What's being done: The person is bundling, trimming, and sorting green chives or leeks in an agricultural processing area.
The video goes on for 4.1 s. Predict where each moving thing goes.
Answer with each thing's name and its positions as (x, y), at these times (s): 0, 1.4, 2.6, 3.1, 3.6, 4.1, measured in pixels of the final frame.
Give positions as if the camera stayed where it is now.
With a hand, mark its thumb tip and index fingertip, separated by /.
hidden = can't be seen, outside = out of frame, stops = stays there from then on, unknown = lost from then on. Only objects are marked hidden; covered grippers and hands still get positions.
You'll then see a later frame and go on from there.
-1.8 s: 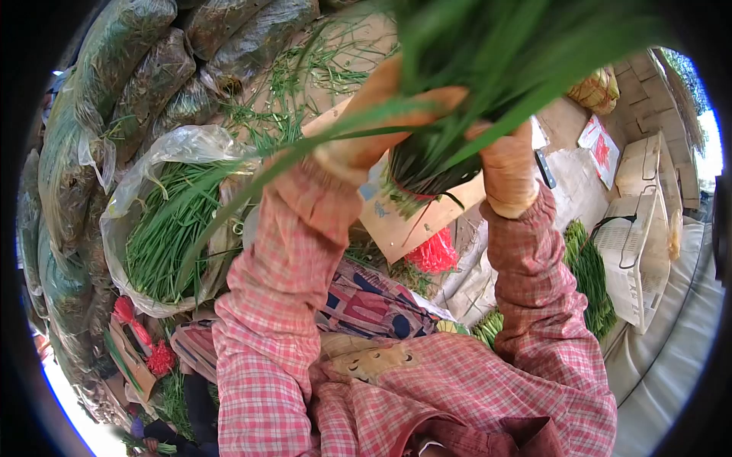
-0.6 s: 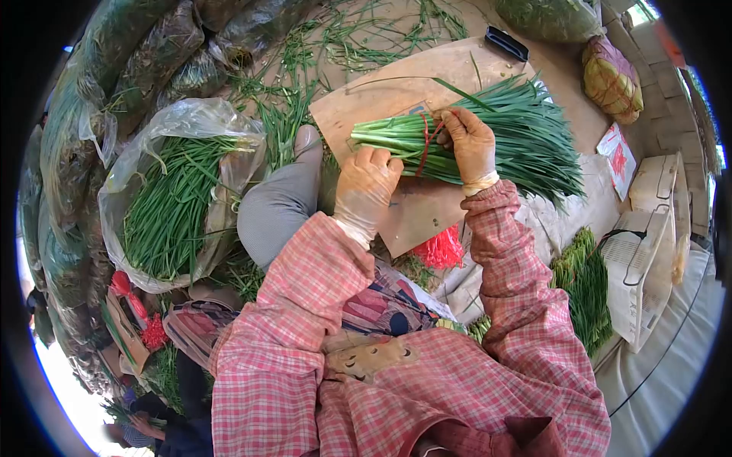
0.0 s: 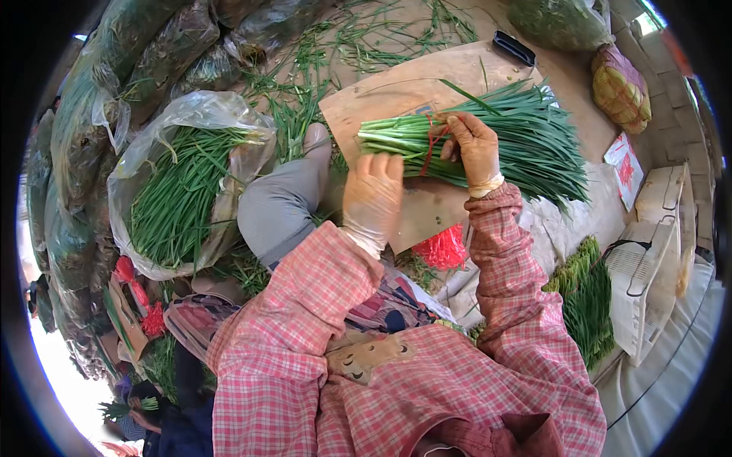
chive bundle tied with red string: (469, 143) (480, 141) (441, 131) (415, 118) (392, 121) (395, 123)
black-handled cleaver: (573, 156) (573, 156) (567, 174) (534, 153) (531, 175) (507, 169)
left hand: (399, 181)/(397, 157) (466, 154)/(454, 139) (501, 180)/(532, 131) (487, 165)/(494, 114) (476, 161)/(472, 137) (474, 156)/(473, 130)
right hand: (453, 117)/(441, 117) (443, 145)/(464, 126) (546, 214)/(558, 204) (517, 197)/(518, 188) (521, 229)/(526, 223) (502, 219)/(510, 221)

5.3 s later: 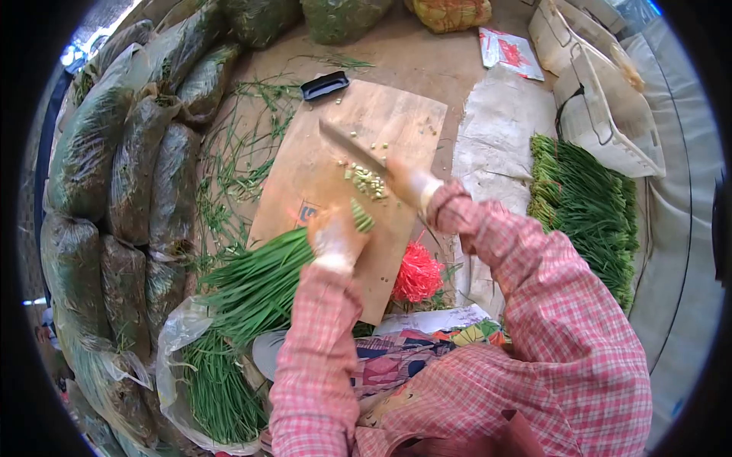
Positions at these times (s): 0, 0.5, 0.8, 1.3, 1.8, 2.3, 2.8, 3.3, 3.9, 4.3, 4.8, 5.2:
chive bundle tied with red string: (280, 260) (306, 316) (539, 364) (599, 374) (573, 392) hidden hidden hidden hidden hidden hidden hidden
black-handled cleaver: (360, 152) (397, 104) stops
strand of red string: hidden hidden hidden hidden hidden hidden hidden (430, 225) (367, 254) (226, 227) (353, 187) (297, 307)
pile of chive stem trimmings: (366, 179) (366, 179) (366, 179) (366, 179) (366, 179) (366, 179) (366, 179) (366, 179) (366, 179) (230, 189) hidden hidden
left hand: (363, 232)/(347, 209) (174, 346)/(149, 193) unknown
right hand: (388, 173)/(389, 174) (352, 313)/(344, 192) (510, 409)/(547, 314) (600, 386)/(605, 383) (570, 369)/(578, 374) (459, 243)/(461, 244) (407, 242)/(410, 238) (431, 233)/(433, 236) (394, 208)/(392, 212) (226, 170)/(229, 168) (343, 152)/(347, 157) (223, 312)/(214, 288)

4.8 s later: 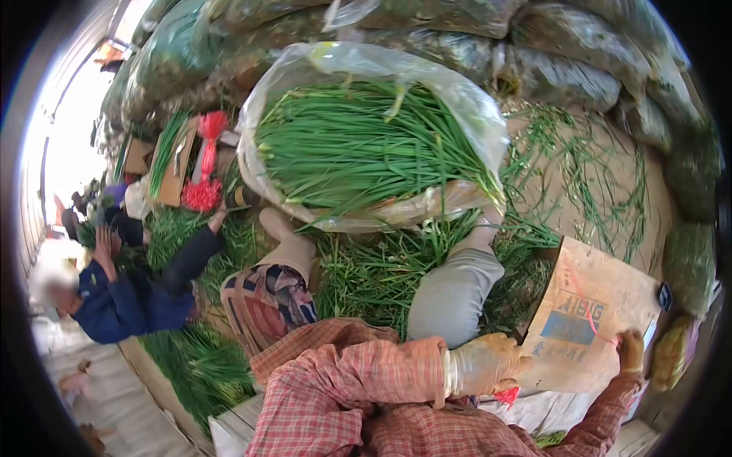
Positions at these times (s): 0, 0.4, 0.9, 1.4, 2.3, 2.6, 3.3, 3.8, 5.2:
loose bunch of green chives: hidden hidden (457, 132) (360, 134) (379, 163) (356, 180) (335, 204) (293, 213) (215, 281)
strand of red string: (597, 332) (572, 344) stops
left hand: (510, 382)/(518, 362) (411, 239)/(417, 230) (430, 239)/(442, 235) (444, 246)/(457, 241) (446, 210)/(449, 202) (428, 197)/(434, 190) (363, 249)/(382, 242) (324, 302)/(353, 289) (253, 397)/(254, 356)
right hand: (626, 333)/(623, 338) (546, 230)/(562, 209) (492, 176)/(502, 183) (434, 152)/(442, 143) (449, 188)/(458, 159) (438, 210)/(443, 196) (415, 188)/(404, 178) (454, 139)/(453, 124) (185, 129)/(202, 117)

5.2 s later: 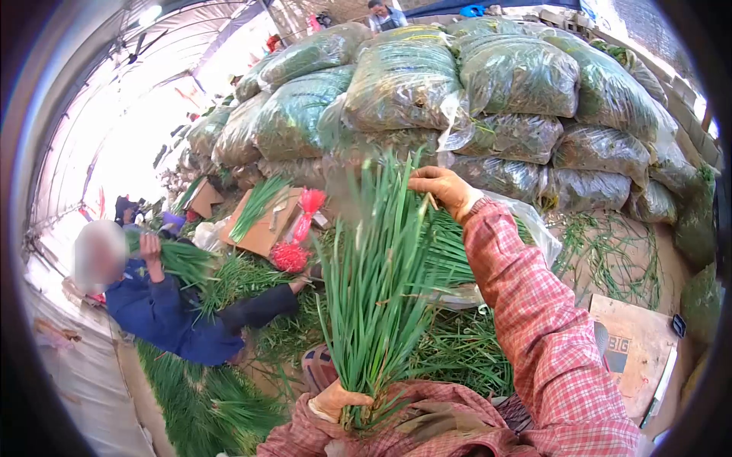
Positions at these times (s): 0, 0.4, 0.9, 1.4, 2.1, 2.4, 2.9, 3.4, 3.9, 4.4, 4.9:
loose bunch of green chives: (372, 297) (387, 358) (409, 380) (306, 340) (399, 270) (450, 263) (411, 246) (398, 283) (426, 298) (453, 324) (369, 349)
left hand: (372, 403)/(378, 369) (372, 449)/(381, 416) outside/(396, 449) (323, 391)/(343, 379) (389, 356)/(385, 336) (423, 359)/(407, 334) (368, 297)/(363, 252) (385, 255)/(377, 233) (401, 282)/(417, 289) (442, 318)/(440, 299) (343, 336)/(365, 329)
right hand: (409, 182)/(408, 181) (412, 245)/(412, 243) (518, 221)/(521, 222) (674, 123)/(682, 121) (411, 295)/(388, 280) (435, 290)/(432, 271) (425, 326)/(415, 289) (431, 348)/(418, 314) (436, 360)/(432, 334) (508, 341)/(539, 284) (419, 367)/(416, 331)

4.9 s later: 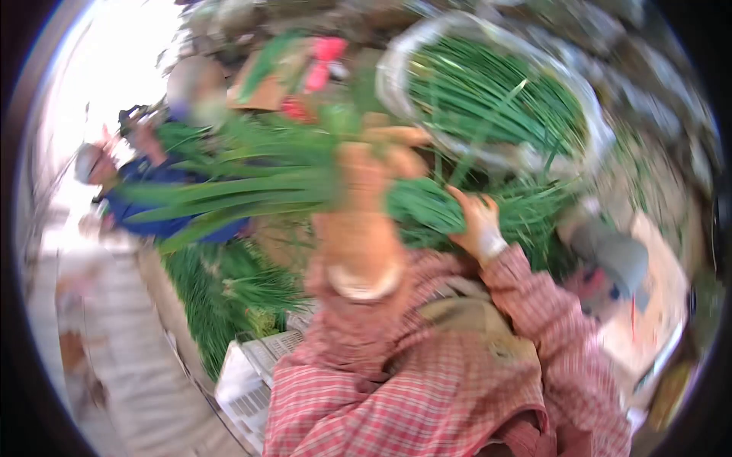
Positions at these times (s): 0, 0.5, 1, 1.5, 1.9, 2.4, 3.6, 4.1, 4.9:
loose bunch of green chives: (395, 197) (370, 171) (376, 137) outside (367, 159) (373, 247) (366, 233) (365, 238) (351, 248)
left hand: (359, 153)/(397, 147) (227, 95)/(242, 134) (192, 28)/(200, 59) unknown
right hand: (450, 232)/(452, 184) (467, 235)/(472, 208) (504, 231)/(509, 218) (499, 12)/outside (503, 235)/(479, 201) (509, 272)/(453, 245) (508, 237)/(490, 218) (659, 182)/(650, 182) (420, 207)/(427, 214)

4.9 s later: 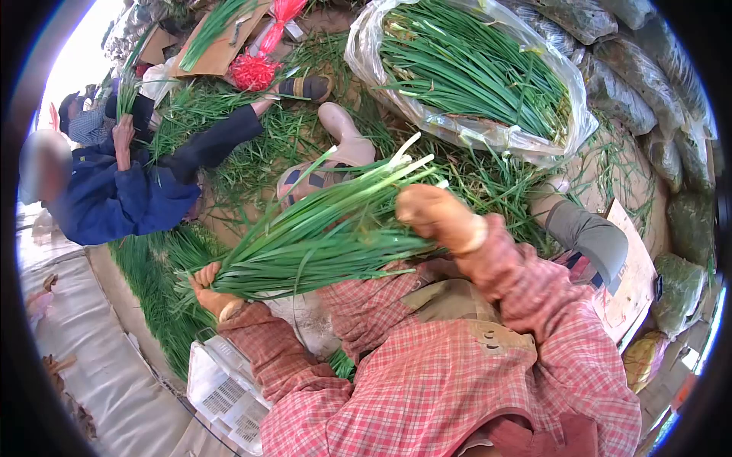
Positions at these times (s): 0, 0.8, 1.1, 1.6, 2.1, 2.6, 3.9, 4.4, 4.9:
loose bunch of green chives: (315, 234) (330, 233) (327, 232) (312, 240) (321, 234) (321, 240) (316, 247) (332, 246) (340, 241)
left hand: (187, 272)/(201, 286) (192, 270)/(205, 281) (196, 279)/(210, 288) (198, 288)/(216, 290) (210, 287)/(225, 289) (209, 291)/(224, 293) (195, 294)/(212, 303) (190, 288)/(208, 298) (215, 276)/(228, 290)
right hand: (409, 195)/(416, 203) (550, 145)/(547, 142) (437, 174)/(447, 160) (402, 150)/(396, 167) (417, 128)/(401, 144) (399, 146)/(394, 151) (409, 212)/(412, 214) (549, 155)/(547, 145) (423, 152)/(422, 147)

